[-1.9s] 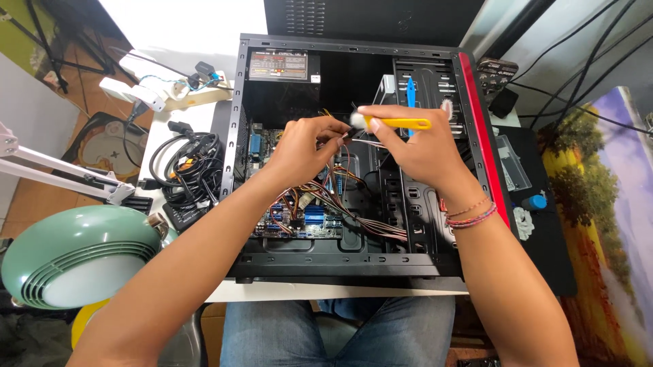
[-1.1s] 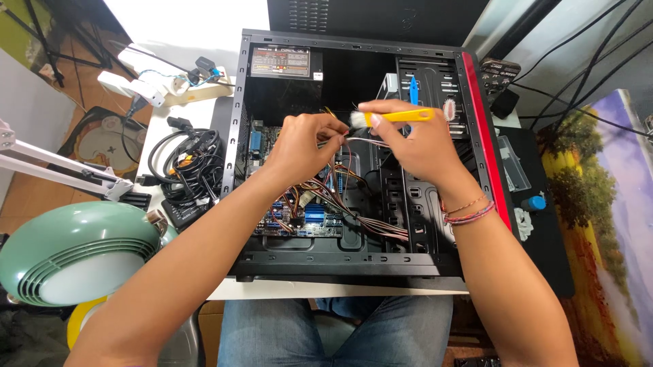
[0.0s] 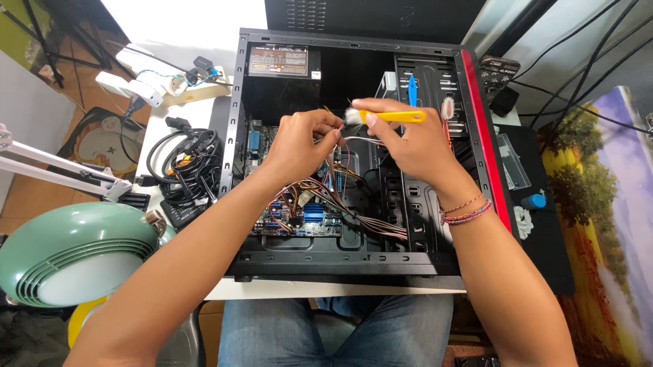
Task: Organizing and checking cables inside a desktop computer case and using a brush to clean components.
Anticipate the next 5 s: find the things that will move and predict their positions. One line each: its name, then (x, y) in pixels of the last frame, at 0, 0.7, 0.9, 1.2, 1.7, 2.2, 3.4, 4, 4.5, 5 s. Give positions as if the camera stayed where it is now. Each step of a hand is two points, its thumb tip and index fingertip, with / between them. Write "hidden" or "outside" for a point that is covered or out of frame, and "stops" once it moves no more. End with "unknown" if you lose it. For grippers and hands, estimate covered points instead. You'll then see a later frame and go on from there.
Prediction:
yellow-handled brush: (386, 117) (383, 119) (386, 118) (387, 115) (391, 115) (393, 114) (401, 101) stops
left hand: (336, 130)/(340, 124) (336, 131)/(342, 123) (337, 130)/(343, 123) (341, 132)/(344, 123) (341, 131)/(343, 125) (341, 125)/(344, 121) (339, 118)/(338, 118) (341, 117)/(334, 117) (340, 121)/(339, 120) (345, 132)/(340, 130)
right hand: (366, 117)/(357, 105) (365, 121)/(357, 104) (364, 123)/(354, 110) (367, 122)/(358, 110) (369, 121)/(359, 109) (371, 121)/(359, 109) (381, 100)/(372, 90) (381, 98)/(368, 94) (388, 90)/(376, 82) (383, 95)/(377, 97)

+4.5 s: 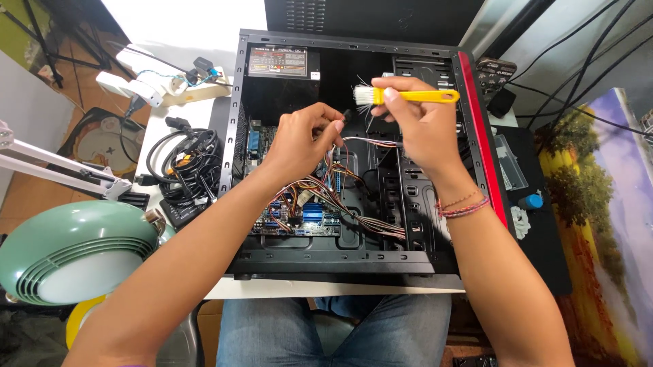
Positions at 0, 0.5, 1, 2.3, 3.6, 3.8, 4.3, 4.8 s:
yellow-handled brush: (407, 96) (403, 99) (394, 108) (379, 117) (380, 115) (377, 118) (383, 114) (384, 113)
left hand: (341, 122)/(340, 121) (347, 133)/(341, 130) (340, 125)/(338, 129) (349, 128)/(348, 127) (332, 126)/(333, 141) (333, 126)/(334, 140) stops
right hand: (389, 91)/(377, 83) (385, 96)/(378, 98) (373, 111)/(365, 100) (357, 127)/(359, 122) (366, 115)/(358, 110) (362, 119)/(355, 113) (370, 113)/(360, 101) (371, 113)/(359, 102)

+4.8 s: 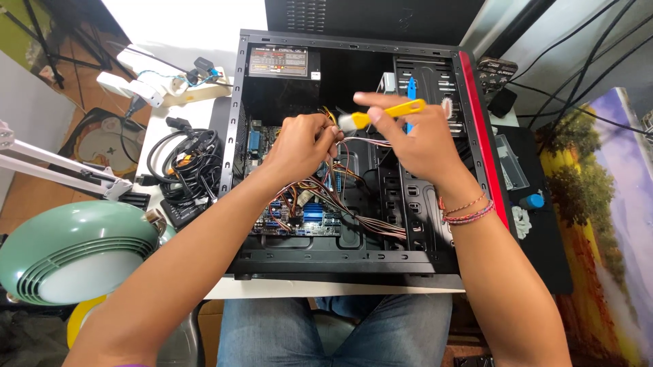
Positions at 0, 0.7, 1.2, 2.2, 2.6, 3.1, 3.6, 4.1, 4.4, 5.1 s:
yellow-handled brush: (385, 113) (393, 106) (396, 104) (385, 115) (389, 115) (387, 110) (386, 112) (390, 108) (389, 113) (404, 100)
left hand: (336, 127)/(337, 137) (341, 142)/(340, 141) (343, 146)/(340, 141) (339, 128)/(341, 138) (330, 122)/(339, 138) (336, 125)/(341, 139) (339, 131)/(339, 147) (341, 137)/(340, 143) (341, 143)/(340, 143) (347, 150)/(340, 144)
right hand: (372, 113)/(360, 103) (379, 101)/(366, 108) (385, 99)/(376, 114) (368, 115)/(359, 106) (367, 117)/(359, 106) (372, 110)/(363, 106) (372, 108)/(364, 114) (379, 105)/(369, 115) (376, 108)/(368, 115) (390, 93)/(381, 107)

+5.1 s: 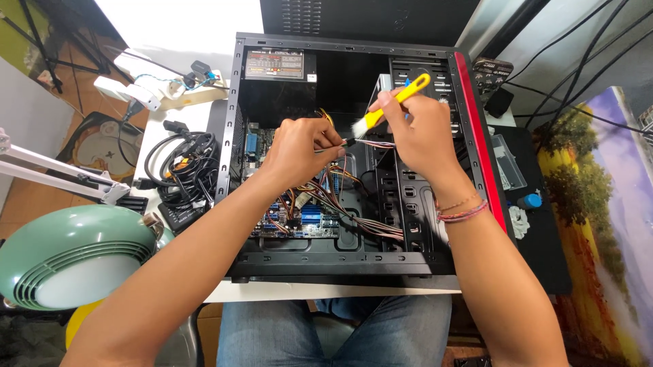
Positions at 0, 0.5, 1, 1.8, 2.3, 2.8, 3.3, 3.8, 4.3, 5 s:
yellow-handled brush: (394, 102) (392, 104) (450, 78) (391, 99) stops
red toothbrush: (444, 103) (444, 103) (444, 103) (437, 146) (417, 88) (345, 119) (347, 120) (337, 129) (342, 128) (339, 138)
bundle of multicolored wires with connector: (335, 148) (334, 149) (334, 148) (326, 141) (321, 136) (314, 132) (320, 132) (316, 132) stops
left hand: (342, 152)/(335, 145) (339, 152)/(336, 147) (345, 151)/(338, 144) (331, 137)/(335, 125) (323, 132)/(342, 125) (328, 134)/(337, 109) (332, 143)/(336, 105) (326, 142)/(331, 106) stops
right hand: (383, 95)/(375, 108) (381, 97)/(372, 113) (435, 81)/(437, 94) (434, 133)/(444, 134) (424, 91)/(427, 85) (371, 124)/(359, 116) (364, 125)/(359, 113) (364, 130)/(353, 122) (364, 129)/(360, 121) (362, 141)/(358, 134)

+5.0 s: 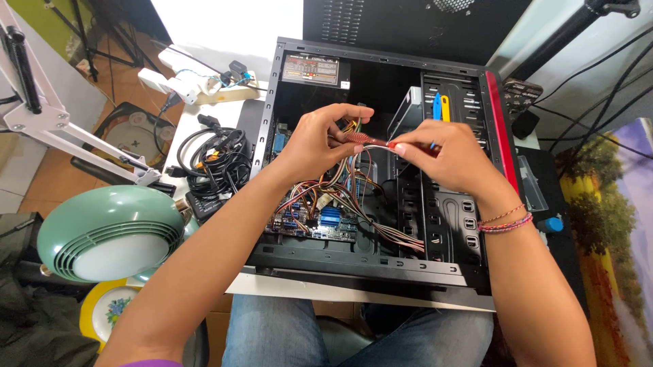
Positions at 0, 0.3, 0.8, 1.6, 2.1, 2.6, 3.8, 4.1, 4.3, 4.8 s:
red toothbrush: (390, 145) (396, 138) (400, 137) (398, 139) (396, 142) (392, 147) (400, 134) stops
right hand: (398, 152)/(394, 145) (401, 143)/(401, 137) (408, 140)/(405, 136) (404, 143)/(403, 139) (403, 147)/(400, 140) (398, 153)/(393, 146) (407, 139)/(404, 131) (406, 141)/(404, 134) (408, 138)/(405, 131) (408, 137)/(408, 129)

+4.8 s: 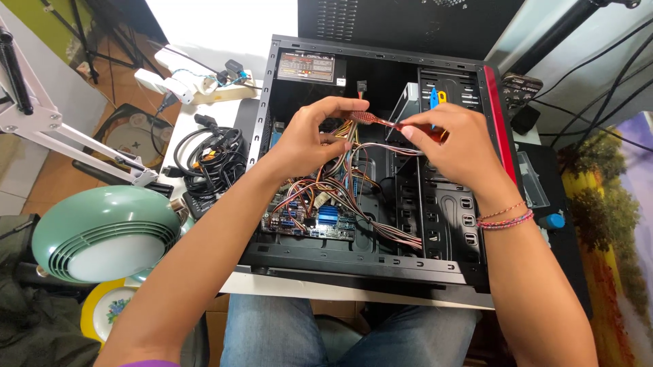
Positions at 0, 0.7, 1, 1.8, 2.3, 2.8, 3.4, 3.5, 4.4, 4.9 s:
red toothbrush: (397, 126) (389, 140) (394, 132) (395, 131) (394, 136) (395, 131) (401, 129) (405, 121) (397, 112) (397, 121)
left hand: (349, 144)/(367, 104) (347, 144)/(367, 109) (348, 145)/(368, 108) (351, 144)/(367, 105) (351, 134)/(359, 114) (347, 142)/(366, 109) (348, 142)/(351, 109) (345, 136)/(350, 109) (348, 126)/(360, 118) (349, 125)/(360, 116)
right hand: (405, 132)/(405, 123) (396, 145)/(397, 139) (402, 137)/(404, 130) (402, 135)/(405, 130) (403, 139)/(404, 133) (404, 136)/(405, 129) (411, 134)/(410, 125) (417, 127)/(416, 118) (410, 119)/(404, 108) (407, 126)/(403, 116)

